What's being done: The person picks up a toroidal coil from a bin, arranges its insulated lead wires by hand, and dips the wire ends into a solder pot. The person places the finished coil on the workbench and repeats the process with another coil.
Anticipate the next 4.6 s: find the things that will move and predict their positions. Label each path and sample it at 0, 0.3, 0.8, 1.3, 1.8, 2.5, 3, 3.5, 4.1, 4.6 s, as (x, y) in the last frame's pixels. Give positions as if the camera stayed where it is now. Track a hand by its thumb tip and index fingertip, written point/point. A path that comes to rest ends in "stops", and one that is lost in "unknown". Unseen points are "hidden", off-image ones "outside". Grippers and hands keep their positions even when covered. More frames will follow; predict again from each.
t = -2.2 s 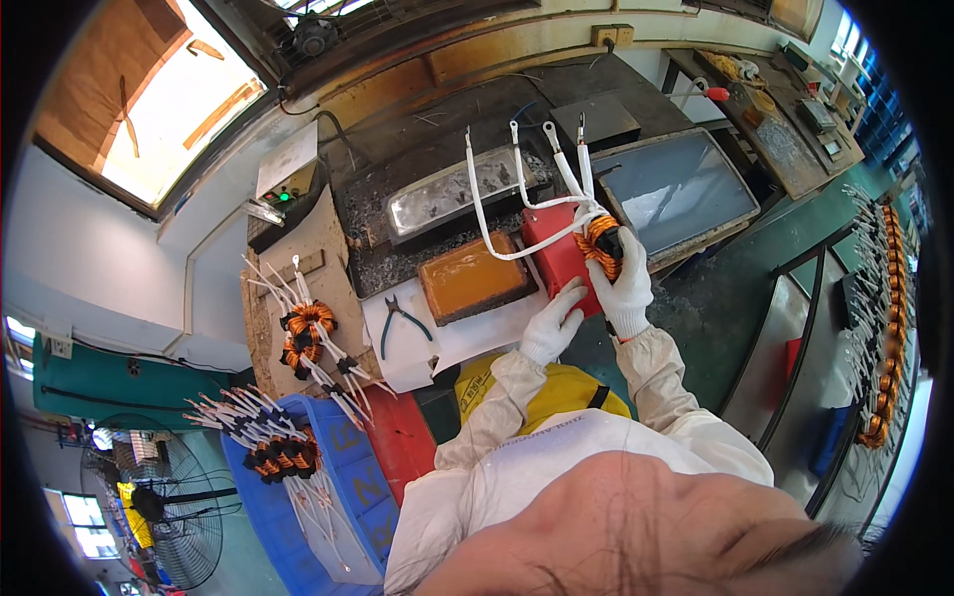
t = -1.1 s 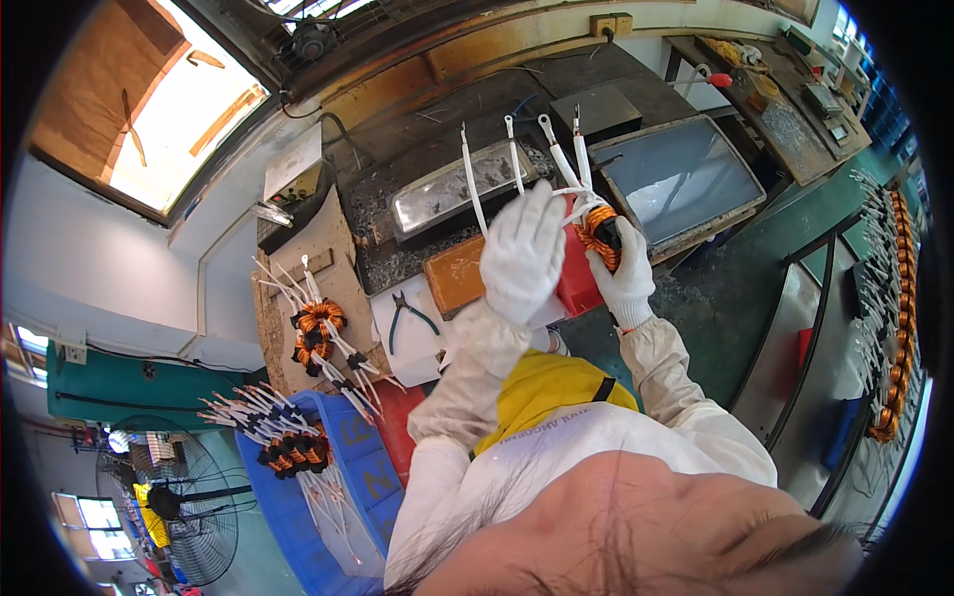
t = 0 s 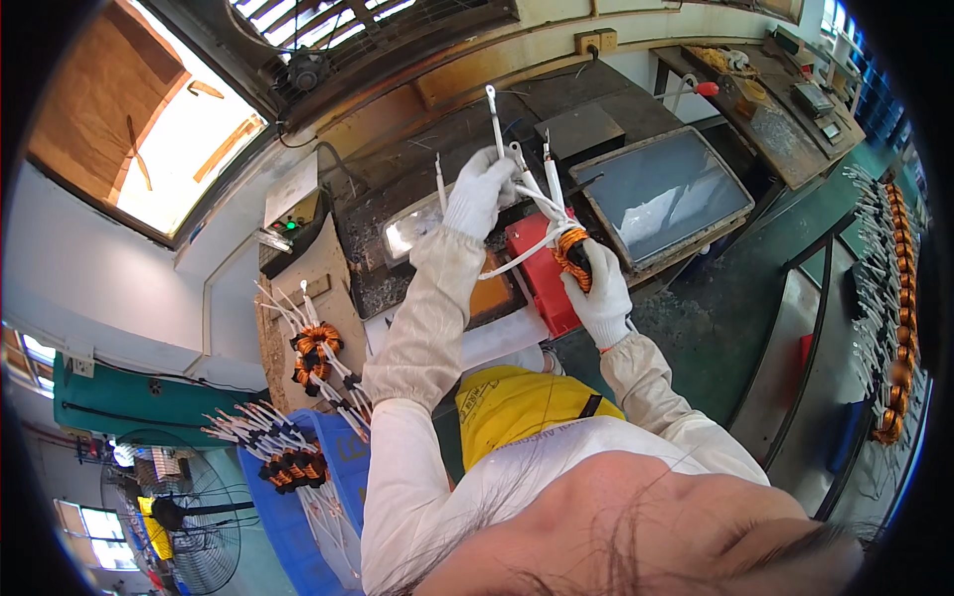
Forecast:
copper toroidal coil with white leads: (572, 255) (567, 257) (573, 255) (573, 258) (573, 256) (577, 253) (580, 252) (586, 242) (541, 271) (415, 319)
left hand: (509, 163)/(513, 158) (525, 145)/(525, 136) (432, 242)/(429, 231) (455, 177)/(461, 162) (463, 156)/(460, 149) (537, 368)/(542, 358) (501, 397)/(504, 386) (485, 413)/(487, 400) (511, 367)/(516, 348) (491, 373)/(460, 351)
right hand: (569, 279)/(587, 243) (568, 280)/(587, 244) (572, 278)/(590, 240) (572, 279)/(592, 241) (572, 277)/(591, 239) (575, 274)/(595, 237) (575, 272)/(598, 235) (574, 260)/(603, 225) (537, 283)/(548, 249) (408, 331)/(411, 283)

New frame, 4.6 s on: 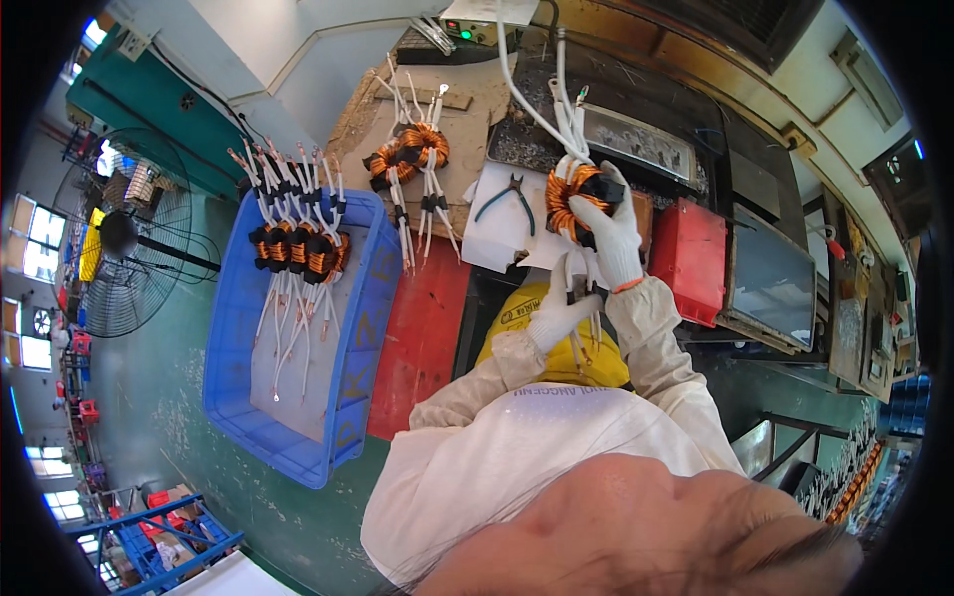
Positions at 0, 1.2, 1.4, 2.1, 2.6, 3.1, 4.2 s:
copper toroidal coil with white leads: (581, 200) (447, 155) (449, 159) (452, 161) (464, 149) (458, 148) (454, 155)
left hand: (589, 296)/(568, 256) (451, 210)/(461, 207) (439, 214)/(453, 213) (477, 207)/(448, 197) (465, 205)/(468, 195) (455, 203)/(453, 190) (457, 212)/(452, 202)
right hand: (573, 204)/(598, 169) (448, 163)/(454, 146) (455, 185)/(458, 166) (487, 201)/(489, 194) (477, 165)/(468, 174) (467, 155)/(465, 156) (470, 192)/(483, 182)

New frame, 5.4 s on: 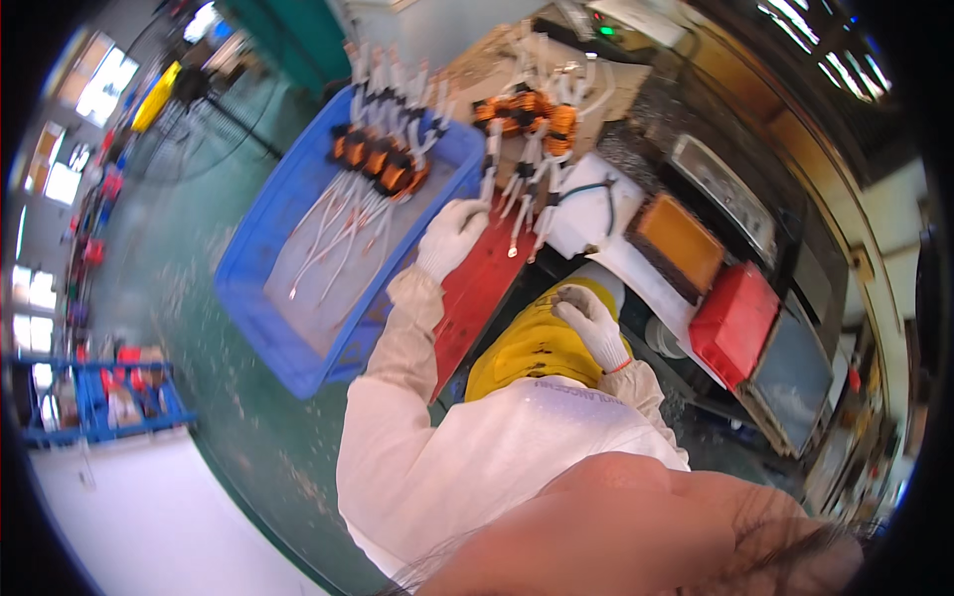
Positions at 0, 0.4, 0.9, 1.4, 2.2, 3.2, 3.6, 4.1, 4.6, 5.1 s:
copper toroidal coil with white leads: (402, 173) (402, 173) (401, 174) (403, 177) (410, 186) (417, 185) (415, 184) (405, 187) (393, 198) (542, 321)
left hand: (483, 219)/(485, 210) (413, 193)/(416, 184) (392, 198)/(372, 181) (399, 202)/(379, 184) (402, 210)/(388, 192) (411, 211)/(391, 193) (409, 205)/(389, 189) (384, 197)/(377, 183) (367, 222)/(355, 199) (519, 324)/(528, 305)
right hand: (563, 309)/(560, 295) (556, 322)/(554, 308) (537, 332)/(538, 319) (536, 331)/(537, 320) (538, 331)/(538, 320) (543, 328)/(541, 319) (539, 331)/(538, 321) (536, 330)/(536, 320) (549, 304)/(557, 277) (569, 347)/(567, 312)

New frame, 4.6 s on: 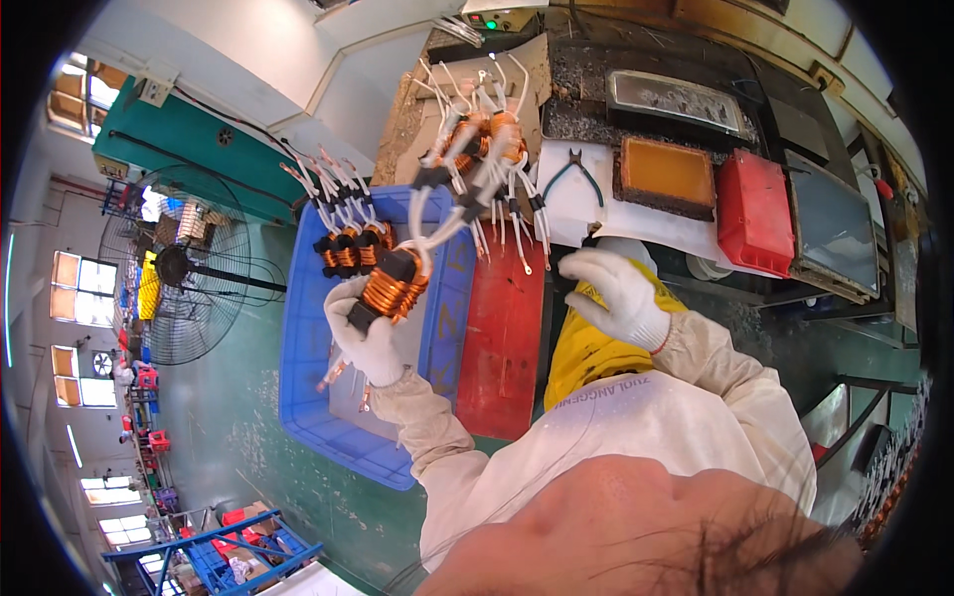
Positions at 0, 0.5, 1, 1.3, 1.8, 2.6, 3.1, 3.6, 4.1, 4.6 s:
copper toroidal coil with white leads: (394, 285) (581, 320) (628, 311) (614, 302) (610, 294) (602, 308) (607, 296) (604, 305) stops
left hand: (383, 316)/(362, 303) (561, 334)/(559, 314) (613, 321)/(616, 299) (607, 318)/(610, 295) (553, 312)/(544, 303) (520, 289)/(556, 289) (522, 346)/(520, 327) (479, 298)/(472, 282) (486, 294)/(487, 279) (477, 261)/(502, 261)
right hand: (577, 303)/(570, 276) (620, 328)/(600, 298) (631, 335)/(625, 277) (608, 318)/(597, 277) (609, 307)/(606, 274) (609, 325)/(598, 292) (609, 311)/(604, 279) (608, 319)/(600, 285) (609, 316)/(601, 282) (609, 325)/(600, 290)

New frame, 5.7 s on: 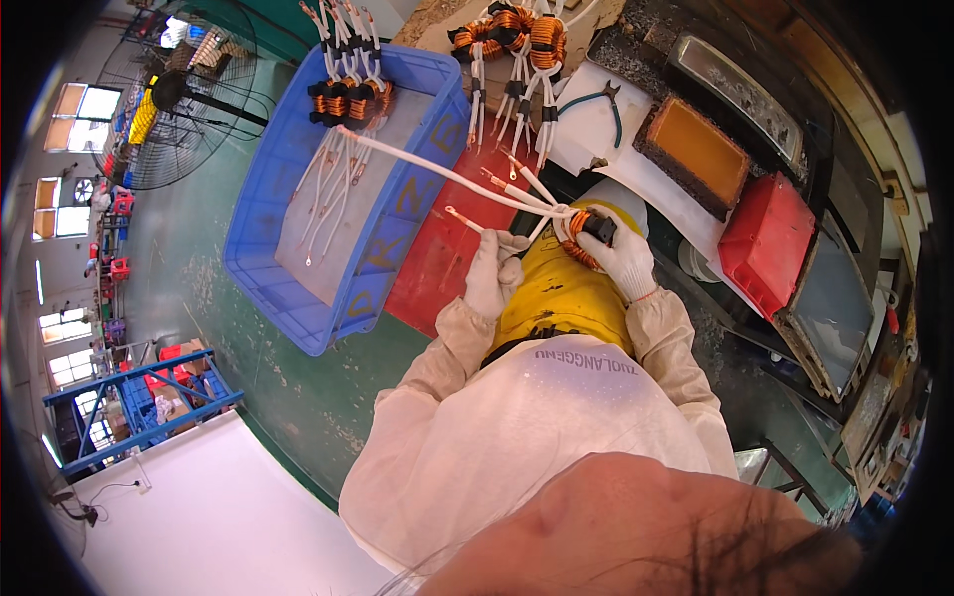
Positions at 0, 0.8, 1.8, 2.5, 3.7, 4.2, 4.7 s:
copper toroidal coil with white leads: (587, 234) (586, 233) (584, 232) (586, 234) (584, 232) (623, 240) (794, 270)
left hand: (485, 234)/(510, 242) (484, 203)/(508, 208) (460, 208)/(487, 214) (448, 203)/(472, 210) (418, 187)/(442, 183) (426, 160)/(463, 155) (656, 198)/(680, 220)
right hand: (582, 240)/(595, 213) (579, 244)/(593, 215) (578, 244)/(592, 215) (580, 244)/(594, 215) (583, 254)/(604, 212) (616, 268)/(641, 235) (774, 286)/(808, 269)

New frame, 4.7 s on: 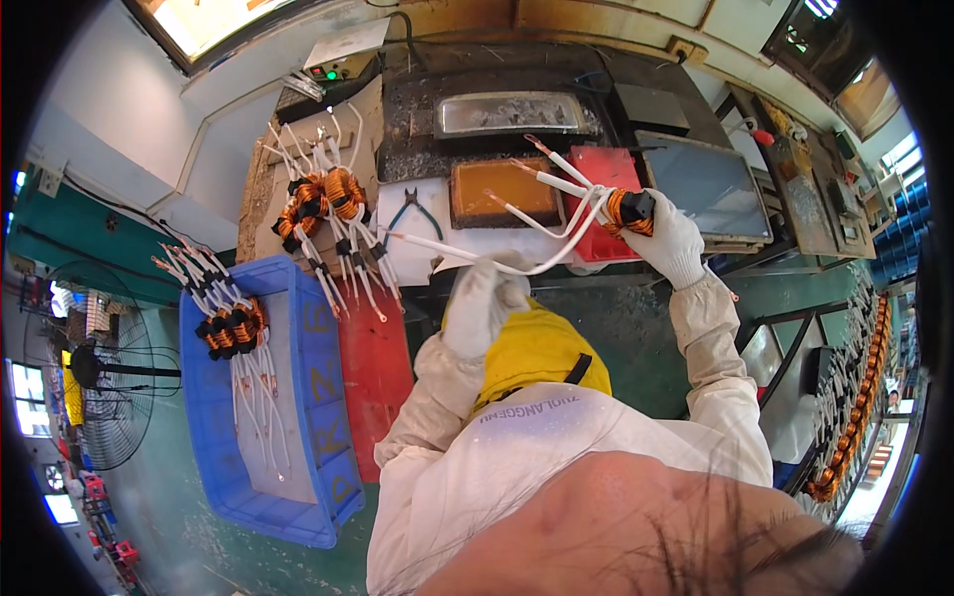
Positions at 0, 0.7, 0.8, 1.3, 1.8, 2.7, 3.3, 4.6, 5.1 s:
copper toroidal coil with white leads: (628, 210) (623, 177) (623, 177) (615, 176) (608, 175) (622, 178) stops
left hand: (478, 263)/(512, 260) (533, 225)/(554, 230) (537, 224)/(556, 224) (540, 228)/(541, 212) (537, 229)/(539, 217) (521, 208)/(550, 203) (526, 209)/(541, 194) (521, 210)/(543, 199) (508, 202)/(527, 199)
right hand: (628, 234)/(643, 195) (628, 201)/(641, 163) (628, 200)/(640, 162) (623, 192)/(628, 157) (619, 191)/(624, 159) (627, 195)/(637, 159) (626, 193)/(635, 160) (624, 194)/(635, 162) (621, 200)/(634, 167)

